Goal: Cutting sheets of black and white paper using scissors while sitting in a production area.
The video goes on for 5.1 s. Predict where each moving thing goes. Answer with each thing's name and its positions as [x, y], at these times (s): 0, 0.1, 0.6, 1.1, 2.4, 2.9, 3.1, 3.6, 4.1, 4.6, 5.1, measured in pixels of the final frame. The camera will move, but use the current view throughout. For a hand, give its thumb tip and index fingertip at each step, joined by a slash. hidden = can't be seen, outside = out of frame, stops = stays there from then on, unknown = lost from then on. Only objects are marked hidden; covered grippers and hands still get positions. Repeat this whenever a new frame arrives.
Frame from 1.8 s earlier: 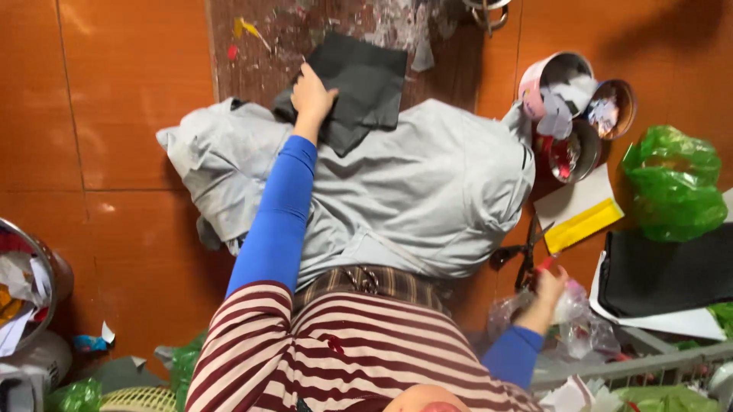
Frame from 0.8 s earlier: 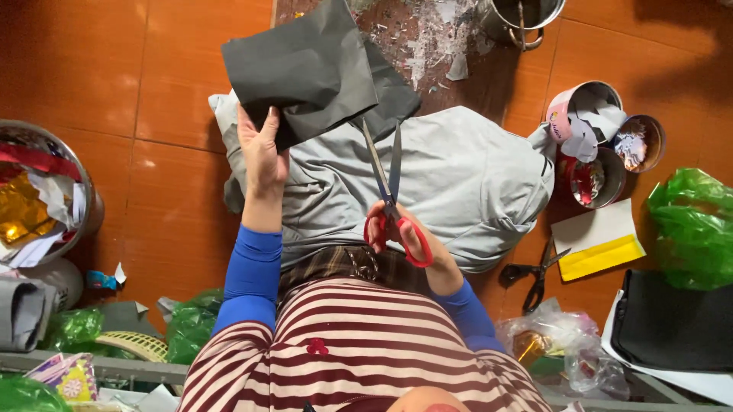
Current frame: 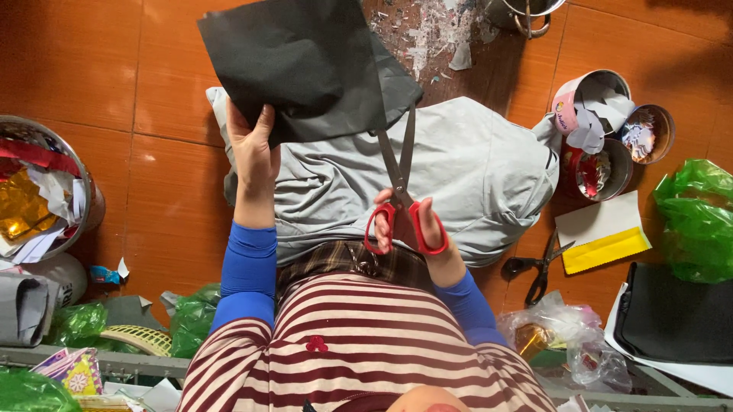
red-handled scissors: [401, 191] [405, 190] [387, 189] [371, 199] [375, 202] [380, 197] [380, 197] [385, 200] [388, 199] [391, 196] [396, 191]
folded black paper sheets: [295, 71] [299, 74] [307, 89] [332, 97] [322, 134] [325, 127] [327, 125] [343, 145] [342, 151] [351, 164] [357, 175]
left hand: [267, 105]/[245, 75] [274, 110]/[256, 79] [294, 119]/[289, 100] [299, 107]/[275, 13] [317, 120]/[324, 109] [308, 124]/[320, 102] [313, 118]/[316, 105] [330, 133]/[332, 118] [334, 126]/[338, 115] [350, 140]/[357, 129] [363, 148]/[369, 140]
right hand: [432, 200]/[375, 201] [439, 193]/[379, 193] [405, 214]/[377, 213] [384, 232]/[366, 221] [396, 223]/[362, 215] [401, 223]/[375, 221] [400, 224]/[374, 223] [407, 218]/[370, 215] [409, 218]/[375, 215] [411, 214]/[374, 217] [413, 207]/[368, 195]

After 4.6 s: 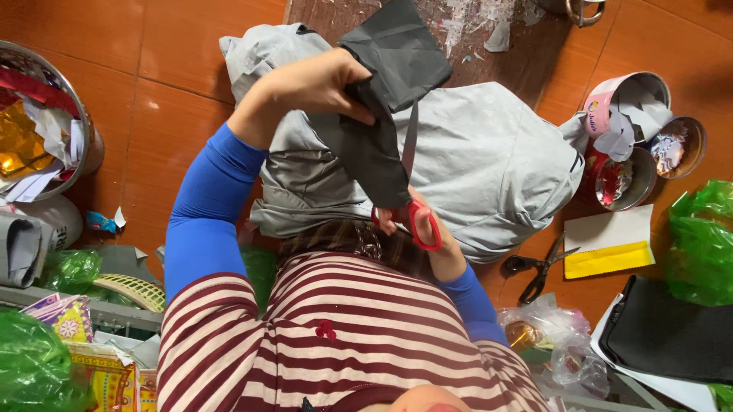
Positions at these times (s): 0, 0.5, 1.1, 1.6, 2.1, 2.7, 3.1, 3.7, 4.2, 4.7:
red-handled scissors: [407, 189] [413, 184] [416, 168] [462, 147] [472, 131] [414, 170] [408, 171] [413, 163] [402, 162] [399, 167]
folded black paper sheets: [369, 149] [373, 161] [377, 175] [409, 98] [403, 120] [339, 44] [336, 47] [354, 79] [316, 107] [325, 118]
left hand: [369, 120]/[378, 108] [382, 130]/[389, 122] [395, 154]/[381, 141] [367, 59]/[379, 53] [326, 76]/[362, 77] [304, 50]/[313, 34] [299, 54]/[307, 36] [317, 78]/[319, 63] [283, 118]/[281, 100] [291, 128]/[287, 107]
right hand: [429, 213]/[385, 207] [432, 207]/[380, 183] [433, 195]/[388, 165] [463, 167]/[436, 139] [427, 165]/[436, 128] [427, 196]/[391, 174] [422, 196]/[383, 178] [439, 177]/[393, 180] [431, 180]/[381, 185] [418, 186]/[378, 185]

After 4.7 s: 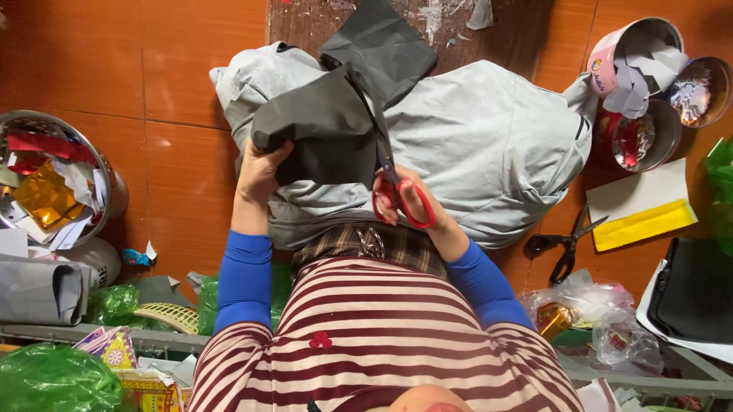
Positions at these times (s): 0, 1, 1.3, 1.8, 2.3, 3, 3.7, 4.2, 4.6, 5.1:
red-handled scissors: [389, 167] [388, 156] [360, 153] [353, 164] [360, 154] [451, 29] [485, 13] [485, 13] [485, 13] [481, 18]
folded black paper sheets: [321, 129] [323, 145] [305, 158] [302, 180] [316, 181] [322, 114] [379, 68] [639, 67] [625, 45] [625, 45]
folded black paper sheets: [379, 49] [379, 49] [379, 49] [379, 49] [379, 49] [379, 49] [379, 49] [429, 36] [421, 39] [412, 23]
left hand: [289, 145]/[283, 125] [294, 160]/[294, 140] [279, 184]/[278, 166] [325, 134]/[336, 101] [350, 142]/[343, 144] [300, 49]/[308, 57] [309, 24]/[329, 29] [333, 35]/[319, 14] [344, 54]/[322, 30] [336, 46]/[329, 28]
right hand: [409, 183]/[375, 187] [409, 178]/[373, 178] [375, 169]/[358, 176] [369, 187]/[357, 190] [386, 168]/[361, 180] [451, 49]/[459, 32] [411, 92]/[420, 61] [674, 44]/[687, 41] [534, 33]/[538, 21] [469, 59]/[491, 11]

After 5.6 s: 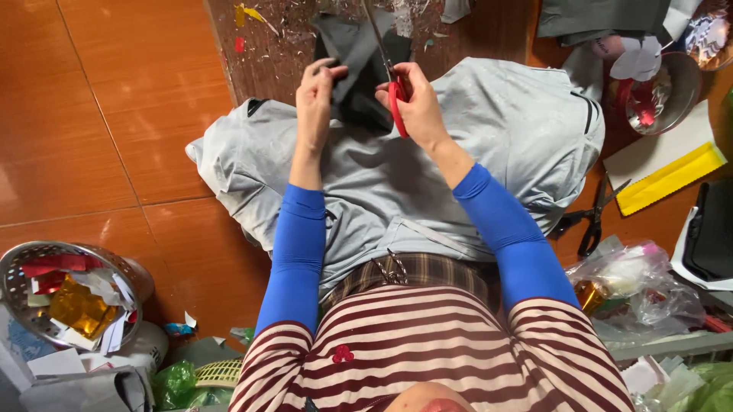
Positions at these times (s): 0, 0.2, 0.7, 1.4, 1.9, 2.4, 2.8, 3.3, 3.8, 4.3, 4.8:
red-handled scissors: [389, 71] [396, 69] [450, 58] [446, 61] [404, 93] [393, 140] [378, 125] [378, 119] [379, 107] [377, 97] [379, 84]
folded black paper sheets: [360, 69] [356, 74] [379, 74] [365, 52] [358, 49] [362, 53] [370, 57] [370, 59] [372, 63] stops
left hand: [327, 70]/[342, 69] [359, 99]/[367, 94] [326, 89]/[309, 71] [296, 78]/[291, 79] [288, 79]/[295, 71] [342, 78]/[347, 79] [351, 80]/[353, 84] [352, 85]/[353, 85] [354, 88]/[355, 87] stops
right hand: [380, 93]/[390, 71] [381, 88]/[392, 77] [432, 76]/[451, 52] [446, 82]/[456, 59] [403, 104]/[408, 97] [403, 136]/[384, 158] [382, 126]/[369, 145] [377, 119]/[370, 142] [379, 104]/[372, 131] [379, 94]/[371, 121] [381, 84]/[375, 110]

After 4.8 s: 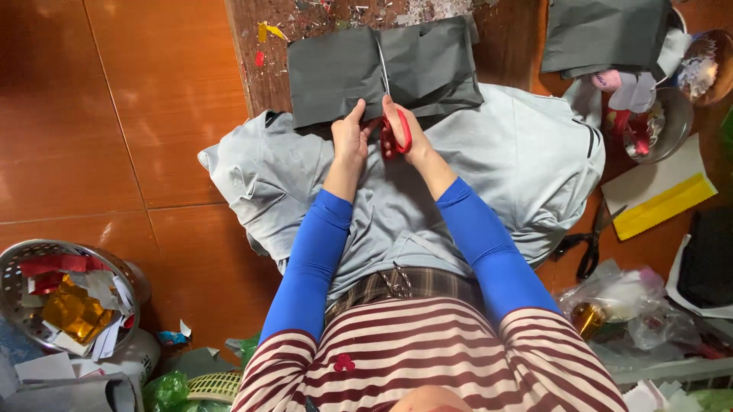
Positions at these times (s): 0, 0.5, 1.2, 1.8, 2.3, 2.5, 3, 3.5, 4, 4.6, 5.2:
red-handled scissors: [388, 95] [390, 78] [386, 53] [426, 59] [405, 76] [411, 81] [407, 83] [408, 80] [446, 75] [436, 78] [419, 89]
folded black paper sheets: [383, 71] [385, 70] [387, 72] [402, 65] [419, 45] [422, 55] [417, 52] [419, 49] [420, 50] [414, 59] [416, 58]
left hand: [360, 101]/[364, 100] [361, 101]/[364, 99] [360, 108]/[365, 107] [385, 119]/[391, 127] [375, 105]/[375, 83] [375, 105]/[377, 81] [377, 110]/[380, 88] [378, 107]/[382, 90] [378, 109]/[383, 92] [377, 105]/[377, 104] [376, 104]/[379, 104]
right hand: [390, 94]/[382, 119] [392, 79]/[387, 102] [383, 54]/[384, 78] [398, 81]/[411, 61] [382, 97]/[389, 79] [389, 99]/[392, 88] [383, 103]/[390, 90] [384, 102]/[392, 87] [411, 92]/[422, 78] [409, 94]/[418, 79] [384, 112]/[405, 85]

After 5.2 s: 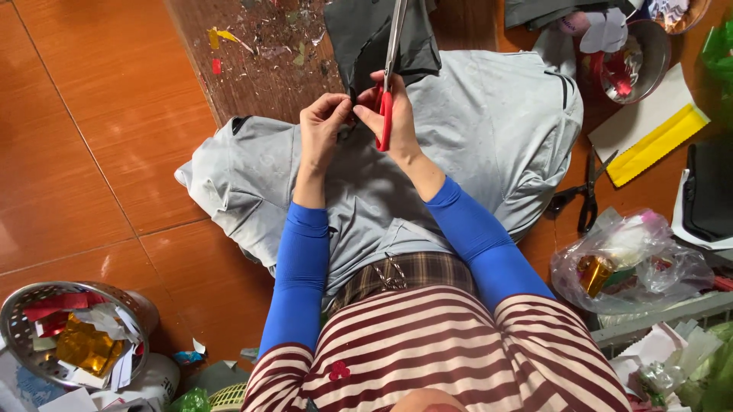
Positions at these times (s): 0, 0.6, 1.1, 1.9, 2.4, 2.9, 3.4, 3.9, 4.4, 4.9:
red-handled scissors: [388, 80] [437, 67] [447, 66] [409, 109] [362, 135] [356, 123] [353, 105] [352, 86] [355, 77] [355, 62]
folded black paper sheets: [380, 48] [348, 59] [366, 60] [341, 46] [352, 50] [353, 53] [359, 52] [348, 53] [351, 58] [355, 55]
left hand: [348, 101]/[351, 101] [272, 100]/[277, 89] [338, 102]/[329, 91] [313, 88]/[319, 82] [334, 90]/[331, 89] [336, 93]/[331, 89] [338, 96]/[341, 103] [336, 96]/[341, 103] [339, 102]/[342, 105] [341, 103]/[340, 103]
right hand: [357, 109]/[373, 78] [395, 82]/[417, 62] [409, 79]/[429, 62] [414, 114]/[400, 128] [369, 134]/[353, 152] [354, 122]/[351, 145] [353, 105]/[346, 129] [355, 87]/[349, 112] [355, 78]/[354, 103] [350, 64]/[350, 87]

